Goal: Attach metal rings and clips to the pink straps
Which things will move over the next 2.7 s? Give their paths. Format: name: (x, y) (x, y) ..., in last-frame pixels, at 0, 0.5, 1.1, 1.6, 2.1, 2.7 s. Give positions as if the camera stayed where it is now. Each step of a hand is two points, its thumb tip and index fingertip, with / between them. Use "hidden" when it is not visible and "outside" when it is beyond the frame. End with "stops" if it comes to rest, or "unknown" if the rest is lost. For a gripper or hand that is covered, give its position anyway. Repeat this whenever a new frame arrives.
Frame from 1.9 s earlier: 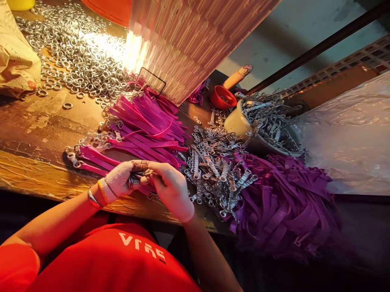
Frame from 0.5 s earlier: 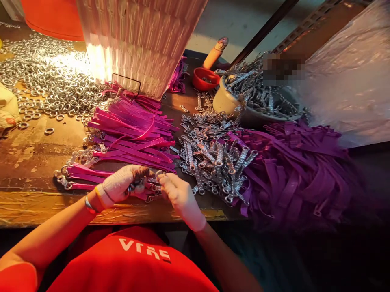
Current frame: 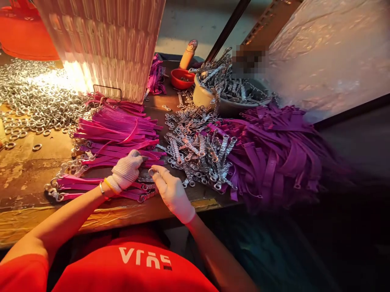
handful of metal rings: hidden hidden hidden hidden (99, 195) (114, 192)
pink strap with clip 1: (137, 159) (106, 167) (110, 167) (116, 181) (113, 184) hidden
textured metal link 1: (155, 175) (134, 183) (139, 186) (153, 193) (152, 184) hidden
textured metal link 2: hidden hidden hidden hidden (176, 141) (129, 179)
left hand: (141, 164)/(146, 161) (128, 188)/(125, 191) (125, 188)/(126, 194) (104, 175)/(110, 173) (104, 180)/(112, 173) (120, 179)/(124, 180)
right hand: (154, 174)/(150, 168) (131, 181)/(129, 179) (133, 189)/(137, 185) (149, 180)/(159, 182) (175, 144)/(175, 139) (126, 183)/(126, 170)

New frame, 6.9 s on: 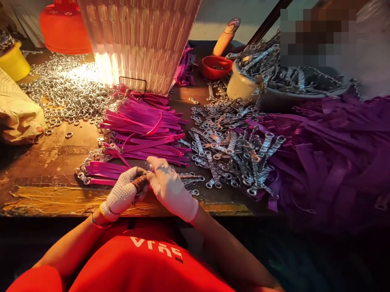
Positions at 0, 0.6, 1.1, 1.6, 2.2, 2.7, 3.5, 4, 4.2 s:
handful of metal rings: (140, 190) (150, 195) hidden hidden hidden hidden hidden hidden hidden
pink strap with clip 2: hidden hidden (142, 132) (136, 135) (129, 156) (133, 155) (114, 163) (108, 164) (108, 164)
textured metal link 2: (151, 174) (167, 184) (186, 170) (171, 171) (154, 174) (159, 179) (180, 174) stops
textured metal link 3: hidden hidden hidden hidden hidden hidden hidden (196, 133) (203, 143)
left hand: (150, 174)/(147, 181) (171, 183)/(163, 187) (163, 139)/(169, 131) (163, 151)/(160, 154) (152, 178)/(147, 183) (151, 181)/(150, 184) (111, 171)/(116, 163) (136, 178)/(143, 179) (141, 176)/(147, 177)
right hand: (149, 173)/(144, 164) (167, 186)/(167, 193) (192, 170)/(183, 163) (171, 169)/(164, 160) (154, 173)/(150, 167) (154, 182)/(157, 178) (188, 149)/(193, 151) (194, 137)/(194, 136) (199, 140)/(195, 138)

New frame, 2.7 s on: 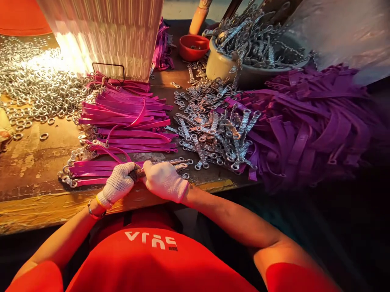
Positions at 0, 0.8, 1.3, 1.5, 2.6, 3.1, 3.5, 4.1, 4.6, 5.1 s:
handful of metal rings: hidden hidden hidden hidden (128, 183) hidden hidden hidden (130, 192) (129, 191)
pink strap with clip 2: (120, 151) (100, 162) (94, 164) (94, 164) hidden hidden hidden hidden hidden hidden
textured metal link 2: (149, 171) (169, 163) (169, 163) (169, 163) hidden hidden hidden hidden hidden hidden
textured metal link 3: hidden hidden (181, 120) (188, 128) (152, 188) (159, 193) (160, 193) (162, 192) (149, 179) (147, 202)
left hand: (141, 175)/(141, 178) (97, 171)/(102, 162) (126, 175)/(134, 174) (130, 172)/(137, 171) (133, 151)/(137, 169) (136, 165)/(135, 170) (140, 168)/(135, 174) (142, 169)/(140, 177) (147, 171)/(140, 178) (160, 139)/(162, 138)
right hand: (145, 175)/(147, 171) (174, 136)/(179, 138) (178, 125)/(178, 123) (183, 126)/(179, 125) (135, 176)/(124, 163) (138, 168)/(128, 162) (140, 167)/(133, 162) (144, 172)/(140, 175) (146, 177)/(149, 184) (148, 197)/(153, 197)

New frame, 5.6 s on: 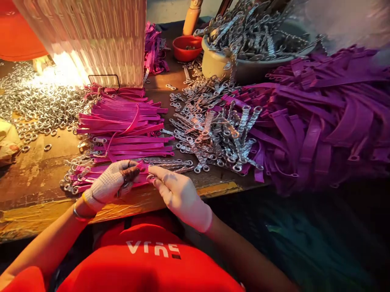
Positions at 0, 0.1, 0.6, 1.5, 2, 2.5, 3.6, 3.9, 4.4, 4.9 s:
handful of metal rings: (120, 196) (120, 196) hidden hidden hidden hidden hidden (119, 184) (119, 196) hidden
pink strap with clip 3: (119, 161) (112, 156) (113, 158) (116, 160) (123, 171) (106, 170) hidden hidden hidden hidden
textured metal link 3: (155, 181) (148, 178) (147, 178) (154, 179) (167, 171) (165, 159) hidden hidden hidden hidden
textured metal link 4: hidden hidden hidden hidden hidden hidden hidden (209, 121) (130, 176) (136, 180)
left hand: (140, 165)/(138, 174) (135, 169)/(131, 184) (134, 181)/(133, 188) (137, 181)/(134, 190) (102, 177)/(107, 178) (128, 152)/(136, 143) unknown
right hand: (154, 181)/(147, 170) (147, 179)/(140, 171) (143, 179)/(141, 176) (142, 181)/(145, 178) (150, 179)/(159, 175) (120, 193)/(128, 166) (196, 117)/(204, 117) (204, 118)/(205, 115) (135, 176)/(121, 173) (126, 188)/(117, 187)

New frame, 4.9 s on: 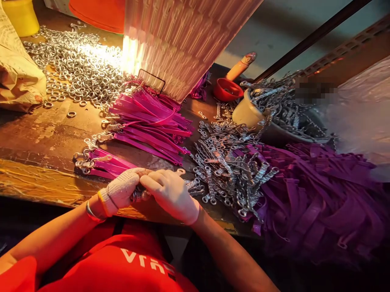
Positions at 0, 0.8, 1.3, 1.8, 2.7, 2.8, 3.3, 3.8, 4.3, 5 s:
pink strap with clip 4: hidden hidden hidden hidden hidden hidden (155, 134) (162, 136) (148, 141) (138, 145)
textured metal link 4: (165, 183) (173, 191) (164, 177) (171, 194) (172, 173) (177, 173) (188, 172) (194, 171) (172, 174) (164, 183)
right hand: (146, 186)/(138, 182) (158, 165)/(156, 163) (159, 163)/(158, 161) (151, 168)/(147, 165) (163, 176)/(161, 184) (166, 175)/(164, 184) (176, 175)/(175, 169) (179, 173)/(172, 164) (162, 175)/(158, 176) (154, 184)/(156, 182)

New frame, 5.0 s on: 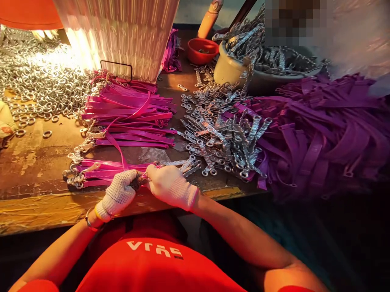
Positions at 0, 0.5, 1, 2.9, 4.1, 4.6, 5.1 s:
handful of metal rings: hidden hidden (119, 188) hidden hidden hidden (92, 184)
pink strap with clip 4: (117, 148) (123, 163) (106, 164) hidden hidden hidden hidden
textured metal link 4: (154, 176) (176, 163) (173, 163) hidden hidden hidden hidden
pink strap with clip 5: hidden hidden hidden (139, 131) (130, 144) (133, 165) (122, 162)
textured metal link 5: hidden hidden hidden (176, 164) (152, 175) (163, 169) (174, 164)
left hand: (141, 179)/(141, 185) (87, 168)/(95, 165) (126, 158)/(138, 166) (164, 141)/(171, 138) (144, 178)/(142, 184) unknown
right hand: (148, 178)/(150, 176) (157, 178)/(165, 171) (208, 129)/(207, 128) (182, 162)/(175, 158) (146, 181)/(150, 175) (150, 175)/(155, 173) (198, 143)/(197, 141)

